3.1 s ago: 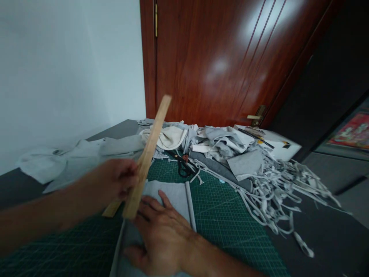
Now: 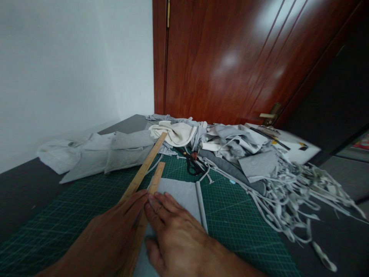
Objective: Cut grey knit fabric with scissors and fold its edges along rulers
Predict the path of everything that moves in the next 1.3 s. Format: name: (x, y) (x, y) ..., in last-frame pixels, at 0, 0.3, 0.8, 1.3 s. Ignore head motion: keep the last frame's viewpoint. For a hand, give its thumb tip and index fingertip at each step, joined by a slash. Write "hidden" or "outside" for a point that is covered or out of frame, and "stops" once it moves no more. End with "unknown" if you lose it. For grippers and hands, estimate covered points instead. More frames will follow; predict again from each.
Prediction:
darker wooden ruler: (142, 218) (139, 218) (138, 214) (142, 210)
grey knit fabric panel: (170, 217) (169, 217) (169, 216) (180, 217)
left hand: (130, 226)/(151, 199) (144, 219)/(162, 199) (147, 226)/(160, 198) (150, 224)/(162, 196)
right hand: (143, 250)/(143, 206) (141, 248)/(138, 211) (151, 268)/(159, 203) outside/(201, 194)

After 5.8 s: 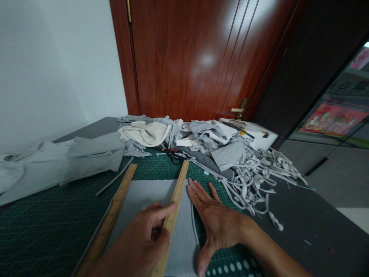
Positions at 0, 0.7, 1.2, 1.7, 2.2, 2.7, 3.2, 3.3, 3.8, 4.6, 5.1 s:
lighter wooden ruler: (172, 215) (180, 218) (180, 218) (180, 218) (180, 218) (180, 218) (180, 218) (180, 218) (177, 216) stops
left hand: (169, 232)/(183, 209) (115, 183)/(116, 182) (123, 186)/(113, 199) (128, 188)/(121, 191) (153, 229)/(169, 195) (151, 230)/(167, 197) (147, 232)/(163, 197) (146, 231)/(163, 197) (180, 255)/(191, 195) (176, 258)/(182, 187) (180, 259)/(183, 187)
right hand: outside/(186, 186) outside/(187, 186) outside/(187, 186) outside/(186, 186) outside/(186, 186) outside/(186, 186) outside/(182, 188) outside/(182, 187) outside/(180, 187) (186, 273)/(184, 186) outside/(183, 187)

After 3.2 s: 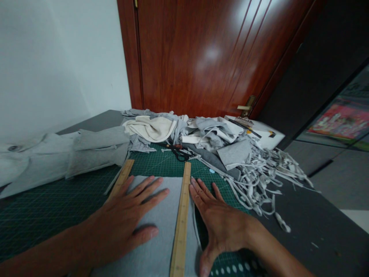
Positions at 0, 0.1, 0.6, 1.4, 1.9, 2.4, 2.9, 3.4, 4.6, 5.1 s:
left hand: (155, 227)/(170, 193) (153, 226)/(170, 193) (190, 253)/(199, 192) (184, 255)/(189, 184) (189, 256)/(190, 185) (193, 254)/(192, 183) (189, 254)/(192, 183) (189, 254)/(192, 183) (191, 255)/(192, 184) (193, 256)/(193, 195)
right hand: outside/(188, 185) outside/(189, 184) outside/(187, 184) (197, 271)/(191, 183) outside/(190, 184) outside/(190, 183) stops

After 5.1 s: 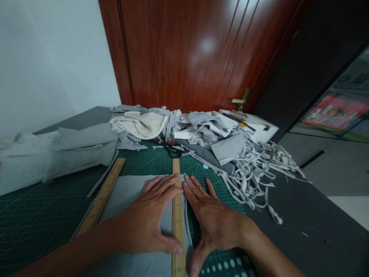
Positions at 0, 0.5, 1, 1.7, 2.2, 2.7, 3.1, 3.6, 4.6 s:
left hand: (182, 259)/(185, 193) (180, 257)/(184, 196) (176, 255)/(182, 196) (180, 255)/(183, 196) (181, 257)/(183, 198) (181, 256)/(184, 192) (175, 256)/(183, 192) (178, 254)/(181, 186) (188, 256)/(183, 185)

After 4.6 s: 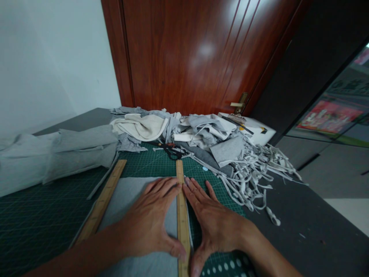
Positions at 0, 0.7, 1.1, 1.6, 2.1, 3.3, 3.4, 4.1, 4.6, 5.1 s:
left hand: (188, 257)/(184, 187) (181, 252)/(185, 188) (184, 256)/(183, 186) (182, 252)/(182, 187) (186, 267)/(182, 186) (182, 264)/(181, 188) (181, 265)/(181, 188) (183, 256)/(182, 188) (185, 263)/(182, 188) (186, 263)/(183, 188)
right hand: outside/(182, 184) outside/(172, 195) outside/(174, 196) outside/(172, 193) outside/(174, 201) outside/(176, 198) outside/(177, 199) outside/(176, 198) outside/(177, 200) outside/(177, 203)

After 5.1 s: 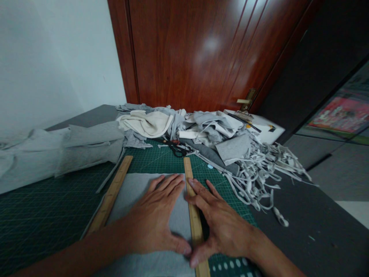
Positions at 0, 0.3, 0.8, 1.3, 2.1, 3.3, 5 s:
small pale blue tailor's chalk: (210, 166) (210, 166) (210, 166) (211, 166) (197, 180) (182, 188) (201, 239)
left hand: (192, 258)/(188, 185) (190, 257)/(190, 184) (195, 189)/(204, 175) (210, 170)/(211, 168) (195, 178)/(199, 184) (179, 184)/(182, 192) (197, 265)/(191, 271)
right hand: (192, 274)/(183, 199) (191, 272)/(183, 198) (190, 276)/(183, 192) (190, 271)/(184, 196) (191, 276)/(183, 193) (191, 248)/(186, 188) (192, 247)/(186, 187)

